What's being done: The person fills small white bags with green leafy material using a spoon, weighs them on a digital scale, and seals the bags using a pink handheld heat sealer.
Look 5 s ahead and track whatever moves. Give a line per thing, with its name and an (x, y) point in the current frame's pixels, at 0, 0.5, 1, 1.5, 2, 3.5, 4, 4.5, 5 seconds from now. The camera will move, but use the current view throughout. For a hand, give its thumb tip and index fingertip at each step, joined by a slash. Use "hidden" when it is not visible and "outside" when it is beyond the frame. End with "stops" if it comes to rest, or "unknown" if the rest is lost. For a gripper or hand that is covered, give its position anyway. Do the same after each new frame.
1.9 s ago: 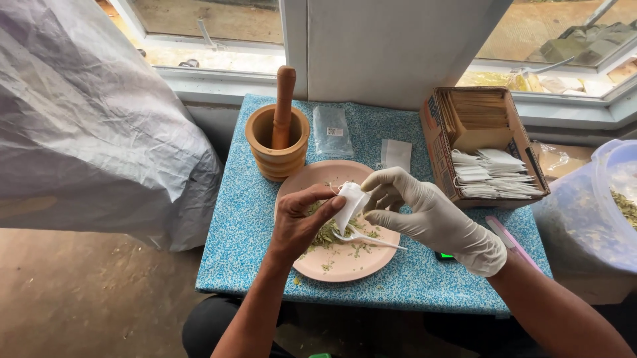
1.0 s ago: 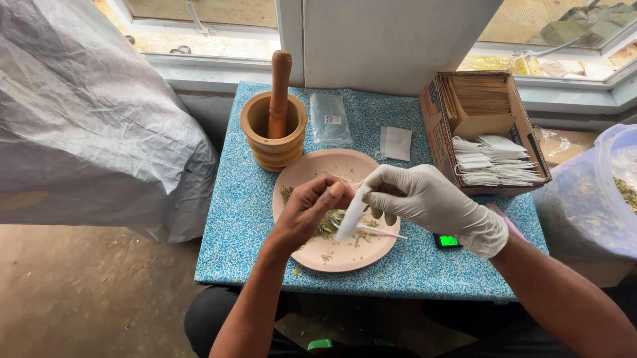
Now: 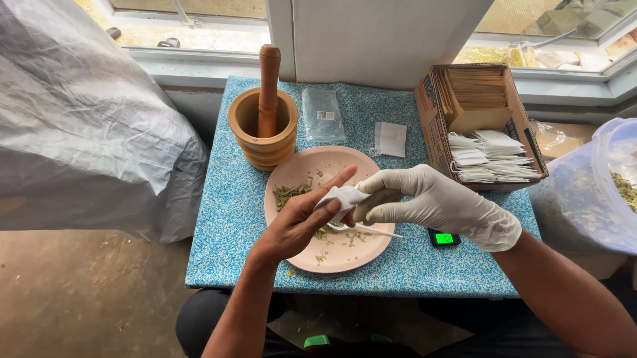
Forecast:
small white drawstring tea bag: (341, 201) (341, 199) (350, 196) (353, 202) (355, 205) (347, 205) (322, 195) (323, 193) (327, 198)
white plastic spoon: (358, 228) (358, 228) (358, 228) (358, 228) (358, 228) (358, 228) (358, 228) (350, 220) (376, 189)
left hand: (336, 202)/(356, 189) (333, 206)/(356, 179) (346, 199)/(348, 194) (350, 209)/(362, 187) (352, 205)/(351, 201) (340, 214)/(343, 177) (316, 197)/(322, 181) (315, 191)/(325, 181) (316, 195)/(327, 187)
right hand: (365, 221)/(350, 202) (367, 222)/(348, 197) (360, 201)/(350, 198) (356, 203)/(350, 197) (357, 202)/(356, 199) (352, 208)/(354, 199) (360, 203)/(356, 181) (361, 223)/(362, 219) (397, 187)/(394, 185)

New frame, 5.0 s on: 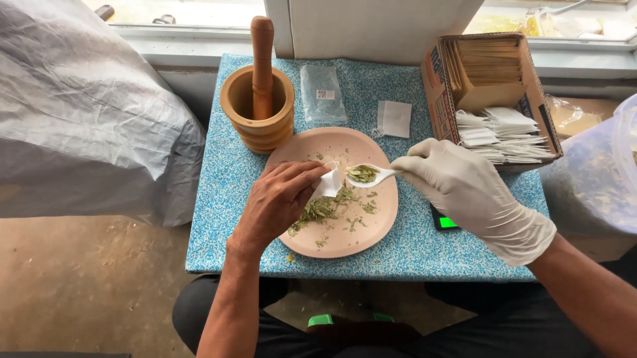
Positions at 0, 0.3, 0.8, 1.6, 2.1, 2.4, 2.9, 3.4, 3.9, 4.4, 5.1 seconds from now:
small white drawstring tea bag: (329, 184) (335, 191) (328, 198) (281, 171) (283, 169) (288, 171) (288, 171) (301, 177) (318, 186) (307, 181) (279, 165)
white plastic spoon: (381, 174) (371, 180) (379, 178) (389, 176) (338, 194) (350, 163) (329, 180) (361, 165) (350, 164) (320, 170) (321, 235)
left hand: (318, 181)/(329, 173) (325, 184)/(338, 175) (345, 209)/(343, 173) (300, 176)/(295, 149) (300, 175)/(294, 145) (303, 180)/(299, 149) (303, 180)/(299, 148) (307, 191)/(309, 155) (324, 201)/(324, 165) (324, 191)/(311, 165) (298, 169)/(288, 150)
right hand: (403, 172)/(400, 170) (388, 168)/(385, 172) (347, 167)/(356, 169) (403, 166)/(409, 176) (349, 189)/(348, 189) (361, 156)/(359, 157) (339, 171)/(335, 170) (374, 157)/(368, 159) (362, 154)/(359, 154) (343, 136)/(349, 161) (335, 229)/(331, 228)

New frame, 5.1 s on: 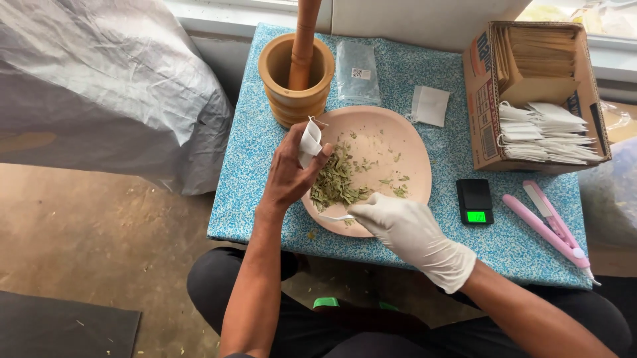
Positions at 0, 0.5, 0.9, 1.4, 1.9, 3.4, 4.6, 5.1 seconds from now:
small white drawstring tea bag: (310, 142) (313, 145) (313, 143) (310, 147) (316, 151) (345, 167) (307, 150) (324, 163)
white plastic spoon: (344, 217) (375, 187) (377, 211) (376, 185) (362, 180) (356, 154) (358, 175) (387, 160)
left hand: (329, 148)/(320, 127) (330, 150)/(321, 131) (333, 148)/(324, 131) (332, 151)/(322, 133) (336, 152)/(328, 133) (349, 183)/(351, 152) (332, 152)/(315, 151) (340, 169)/(332, 152)
right hand: (359, 213)/(354, 211) (390, 187)/(383, 186) (397, 204)/(389, 206) (391, 177)/(390, 183) (376, 182)/(367, 177) (383, 142)/(382, 144) (370, 173)/(363, 172) (407, 157)/(394, 154)

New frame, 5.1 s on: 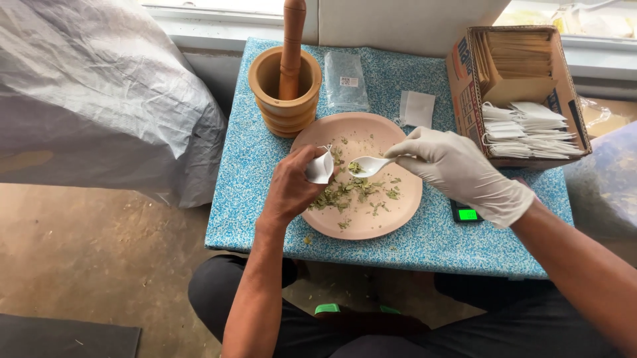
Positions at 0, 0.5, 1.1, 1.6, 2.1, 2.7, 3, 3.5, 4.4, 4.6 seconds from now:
small white drawstring tea bag: (320, 168) (333, 175) (326, 147) (349, 146) (452, 155) (472, 178) (493, 177) (483, 177) (462, 194) (464, 193)
white plastic spoon: (380, 163) (366, 160) (395, 127) (371, 179) stops
left hand: (335, 174)/(326, 157) (342, 190)/(339, 160) (340, 166)/(322, 136) (368, 167)/(342, 135) (337, 163)/(324, 138) (306, 169)/(298, 157) (297, 177)/(289, 149) (294, 175)/(292, 150) (295, 176)/(291, 154) (301, 177)/(290, 154)
right hand: (399, 159)/(386, 157) (382, 146)/(382, 153) (412, 126)/(406, 124) (377, 174)/(377, 160) (457, 168)/(460, 159) (490, 185)/(490, 178) (510, 186)/(511, 180) (500, 190)/(498, 183) (469, 212)/(471, 203) (517, 192)/(520, 178)

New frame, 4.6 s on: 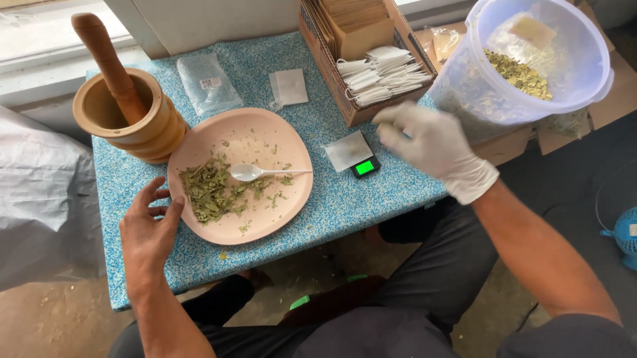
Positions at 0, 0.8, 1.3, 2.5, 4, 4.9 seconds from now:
small white drawstring tea bag: (347, 151) (347, 151) (347, 151) (267, 161) (165, 167) (166, 173)
white plastic spoon: (263, 172) (263, 172) (263, 172) (263, 172) (262, 145) (245, 179)
left hand: (181, 197)/(164, 177) (199, 172)/(177, 158) (185, 159)/(190, 157) (272, 185)/(239, 157) (172, 177)/(153, 156) (177, 184)/(155, 161)
right hand: (379, 133)/(378, 119) (357, 43)/(351, 47) (337, 129)/(345, 115) (269, 174)/(278, 162) (271, 135)/(278, 136) (258, 173)/(254, 170)

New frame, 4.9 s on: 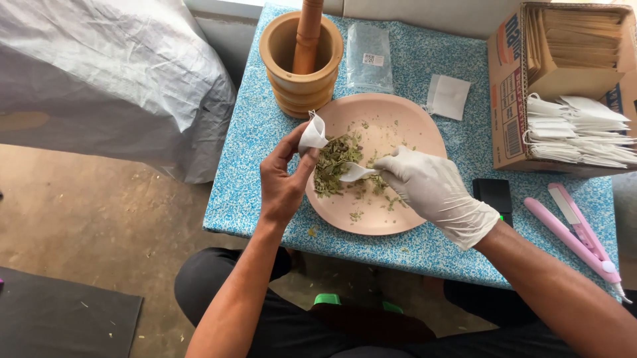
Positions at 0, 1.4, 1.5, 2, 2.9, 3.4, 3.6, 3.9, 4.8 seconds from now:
small white drawstring tea bag: (313, 135) (356, 164) (346, 154) (370, 162) (475, 173) (493, 190) (498, 198) stops
white plastic spoon: (367, 172) (382, 148) (412, 120) (393, 187) stops
left hand: (319, 151)/(310, 120) (361, 180)/(356, 144) (354, 172)/(347, 137) (386, 179)/(374, 143) (391, 172)/(382, 126) (338, 159)/(339, 138) (337, 157)/(339, 139) (354, 142)/(357, 132) (345, 123)/(341, 123)
right hand: (385, 173)/(380, 168) (422, 118)/(434, 141) (438, 111)/(448, 118) (398, 200)/(412, 169) (481, 199)/(485, 183) (510, 208)/(510, 198) (528, 212)/(528, 187) outside (582, 109)/(576, 112)

